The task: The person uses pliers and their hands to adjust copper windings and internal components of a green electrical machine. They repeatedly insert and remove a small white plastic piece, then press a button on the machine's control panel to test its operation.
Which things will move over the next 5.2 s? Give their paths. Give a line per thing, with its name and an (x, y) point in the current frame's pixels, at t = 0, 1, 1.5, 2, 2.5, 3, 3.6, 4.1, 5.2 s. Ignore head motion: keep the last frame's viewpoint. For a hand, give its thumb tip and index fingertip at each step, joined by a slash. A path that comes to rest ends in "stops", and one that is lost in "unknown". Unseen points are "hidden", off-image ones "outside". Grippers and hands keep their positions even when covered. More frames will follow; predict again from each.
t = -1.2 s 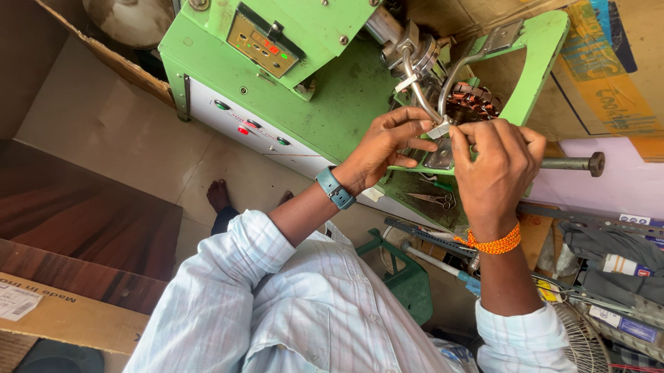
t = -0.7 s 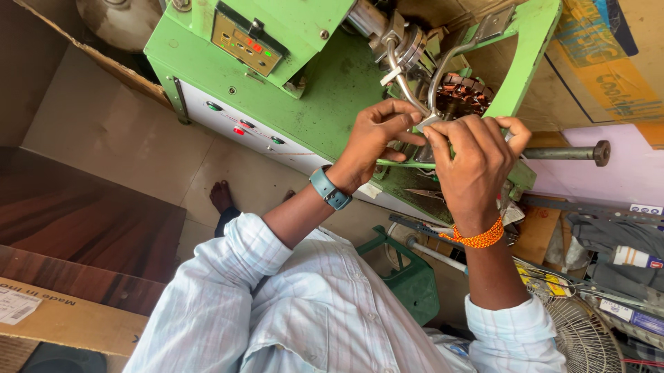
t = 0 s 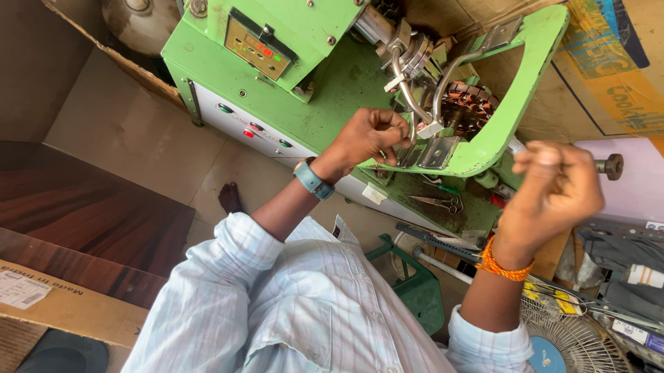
chrome lever handle: hidden hidden hidden (500, 255) (500, 255) (500, 255) (500, 255) (500, 255) (492, 241)
left hand: (404, 132)/(405, 136) (414, 139)/(421, 113) (430, 85)/(436, 79) (412, 135)/(418, 121) (399, 124)/(410, 117) (370, 164)/(375, 157) (398, 136)/(389, 127) (414, 124)/(414, 120) (425, 215)/(422, 214)
right hand: (545, 150)/(531, 156) (559, 214)/(534, 215) (566, 219)/(535, 220) (517, 206)/(498, 208) (525, 207)/(497, 208) (524, 215)/(494, 216) (500, 204)/(479, 206) (489, 203)/(470, 205) (495, 247)/(486, 253)

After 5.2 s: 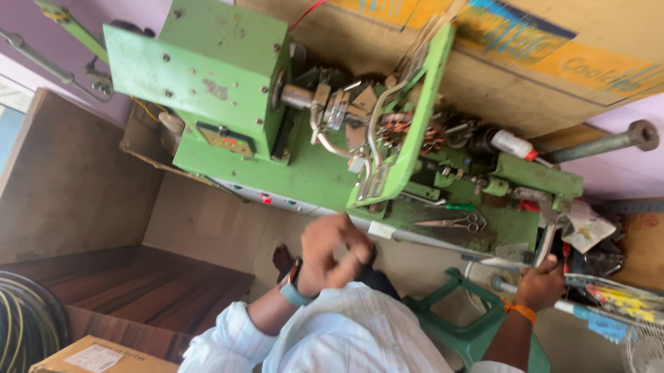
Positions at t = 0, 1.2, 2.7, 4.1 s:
metal scissors: (452, 222) (483, 222) (537, 165) (509, 118)
copper-wound stator: (409, 126) (453, 142) (449, 142) (434, 144)
chrome lever handle: (545, 251) (625, 221) stops
left hand: (369, 250)/(365, 249) (461, 148)/(457, 122) (450, 151)/(454, 130) (441, 150)/(443, 129)
right hand: (558, 256)/(553, 266) (469, 232)/(469, 215) (509, 165)/(502, 154) (457, 144)/(448, 142)

